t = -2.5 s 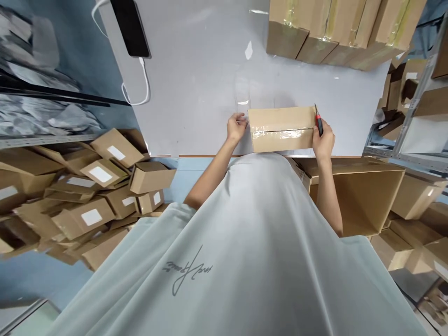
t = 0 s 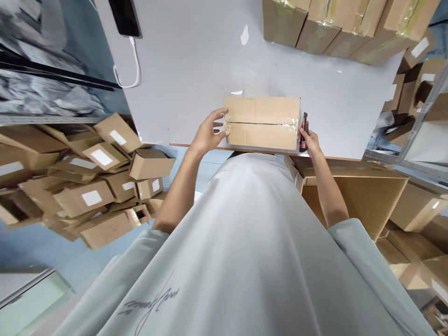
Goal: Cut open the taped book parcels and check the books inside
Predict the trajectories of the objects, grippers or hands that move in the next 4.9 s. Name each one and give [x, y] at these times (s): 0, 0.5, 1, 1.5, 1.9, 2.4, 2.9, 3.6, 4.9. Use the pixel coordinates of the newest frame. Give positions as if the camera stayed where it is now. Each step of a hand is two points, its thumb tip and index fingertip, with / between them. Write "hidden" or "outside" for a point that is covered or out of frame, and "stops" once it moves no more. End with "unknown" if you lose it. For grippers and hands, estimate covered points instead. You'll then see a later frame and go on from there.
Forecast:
small cardboard box: [263, 123] [270, 114] [268, 122] [261, 125] [260, 126] [259, 124] [261, 126] [265, 123] [264, 118]
red and black utility knife: [305, 131] [318, 123] [309, 127] [250, 140] [242, 136] [242, 134] [245, 142] [295, 161] [301, 127]
left hand: [233, 132]/[227, 111] [235, 133]/[232, 110] [239, 102]/[242, 94] [237, 112]/[239, 100] [240, 112]/[243, 102] [245, 109]/[248, 103] [244, 106]/[251, 104] [244, 107]/[252, 101] [288, 130]/[295, 126]
right hand: [298, 125]/[300, 132] [308, 122]/[307, 126] [298, 130]/[301, 132] [239, 146]/[247, 132] [229, 145]/[244, 133] [226, 135]/[239, 139] [234, 148]/[242, 154] [287, 169]/[292, 152] [300, 140]/[306, 128]

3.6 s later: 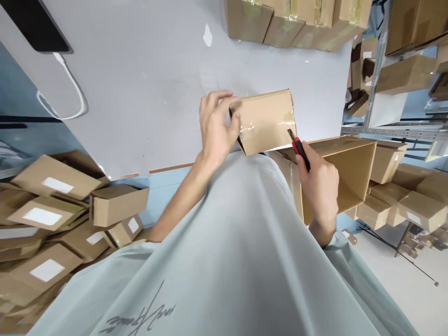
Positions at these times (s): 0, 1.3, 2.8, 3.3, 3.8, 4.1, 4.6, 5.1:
small cardboard box: [266, 121] [258, 117] [246, 125] [235, 122] [248, 116] [249, 117] [249, 122] [247, 114]
red and black utility knife: [299, 149] [299, 115] [305, 119] [303, 123] stops
left hand: [245, 111]/[247, 103] [284, 123]/[287, 118] [224, 131]/[208, 119] [194, 123]/[186, 121] [203, 104]/[202, 107] [242, 130]/[243, 119] [242, 142]/[250, 138] [243, 154]/[250, 156]
right hand: [300, 157]/[297, 142] [297, 130]/[298, 118] [289, 116]/[288, 114] [277, 113]/[270, 117] [283, 116]/[284, 113] [278, 119]/[277, 106] [266, 117]/[260, 108] [256, 63]/[256, 65]

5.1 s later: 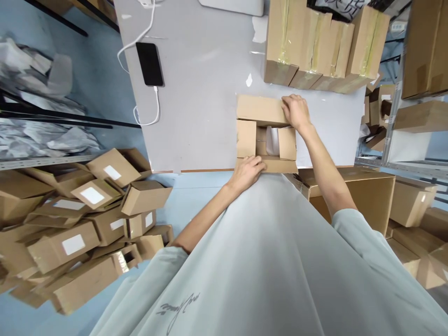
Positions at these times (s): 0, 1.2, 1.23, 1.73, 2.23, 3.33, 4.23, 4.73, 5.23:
small cardboard box: [267, 135] [295, 150] [295, 150] [293, 148] [294, 141] [272, 142] stops
blue and pink picture book: hidden hidden hidden [282, 149] [277, 144] [259, 119] [248, 119] [277, 147] [275, 143]
left hand: [258, 167]/[264, 170] [272, 153]/[271, 156] [270, 153]/[269, 157] [283, 146]/[282, 149] [271, 143]/[278, 144] [251, 129]/[244, 140] [241, 129]/[235, 140] [263, 152]/[273, 147] [275, 142]/[271, 141]
right hand: [279, 100]/[280, 101] [300, 152]/[298, 148] [299, 152]/[298, 148] [299, 151]/[296, 149] [299, 151]/[295, 150] [278, 144]/[277, 142] [272, 149]/[271, 149] [300, 139]/[292, 129] [288, 144]/[286, 129]

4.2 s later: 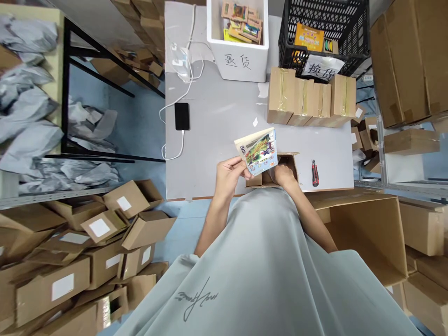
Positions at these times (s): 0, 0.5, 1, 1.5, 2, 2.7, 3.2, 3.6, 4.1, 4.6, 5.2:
blue and pink picture book: [258, 152] [280, 171] [278, 168] [283, 168] [281, 169] [278, 166] [279, 157] [282, 156] [286, 150] [282, 162] [275, 160]
left hand: [253, 160]/[247, 168] [269, 176]/[277, 172] [278, 168]/[275, 167] [285, 172]/[289, 172] [269, 169]/[267, 167] [276, 167]/[275, 166] [279, 163]/[276, 156] [270, 163]/[270, 160] [280, 171]/[285, 167] [266, 162]/[266, 162] [273, 167]/[269, 164]
right hand: [276, 174]/[275, 174] [298, 164]/[292, 157] [288, 169]/[287, 157] [292, 169]/[284, 165] [298, 167]/[281, 165] [287, 166]/[289, 155] [283, 169]/[278, 163] [289, 166]/[285, 161] [277, 169]/[276, 168] [295, 164]/[288, 172] [283, 169]/[280, 160]

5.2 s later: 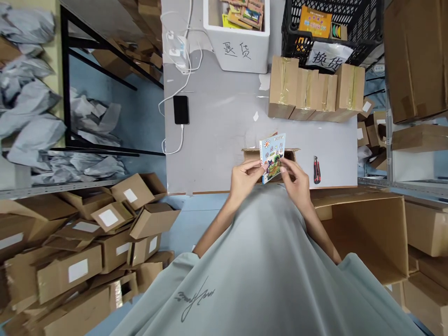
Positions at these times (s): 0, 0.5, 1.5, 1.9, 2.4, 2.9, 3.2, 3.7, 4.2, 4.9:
blue and pink picture book: [272, 158] [272, 162] [276, 171] [273, 162] [272, 167] [275, 158] [271, 163] [278, 155] [274, 153] [280, 156]
left hand: [270, 165]/[267, 162] [262, 159]/[256, 152] [260, 169]/[263, 165] [255, 164]/[259, 155] [260, 163]/[258, 168] [264, 163]/[262, 159] [271, 170]/[274, 166] [264, 169]/[263, 167] [267, 163]/[264, 163] [263, 163]/[267, 160]
right hand: [281, 167]/[278, 157] [278, 169]/[273, 166] [289, 168]/[284, 165] [291, 169]/[286, 159] [286, 165]/[286, 171] [288, 163]/[289, 154] [274, 171]/[269, 165] [288, 161]/[289, 161] [281, 160]/[286, 150] [291, 160]/[287, 155]

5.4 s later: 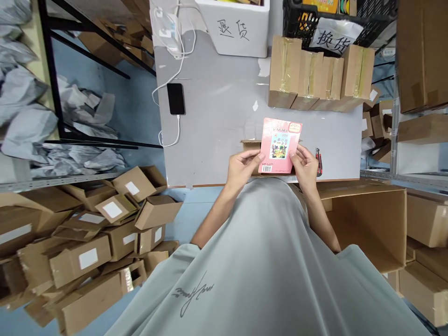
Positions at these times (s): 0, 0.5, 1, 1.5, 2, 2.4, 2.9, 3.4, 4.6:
blue and pink picture book: [279, 147] [273, 144] [271, 151] [276, 156] [276, 155] [274, 150] [273, 151] [273, 145] [278, 140]
left hand: [266, 153]/[265, 151] [275, 163]/[276, 156] [258, 151]/[258, 148] [257, 157]/[260, 152] [259, 158]/[262, 145] [261, 149]/[261, 150] [258, 154]/[257, 148] [275, 155]/[272, 150] [266, 149]/[265, 148]
right hand: [290, 149]/[289, 142] [276, 155]/[270, 154] [283, 158]/[277, 150] [288, 157]/[283, 153] [295, 155]/[288, 150] [286, 153]/[284, 159] [287, 155]/[287, 150] [266, 164]/[272, 148] [285, 145]/[287, 135]

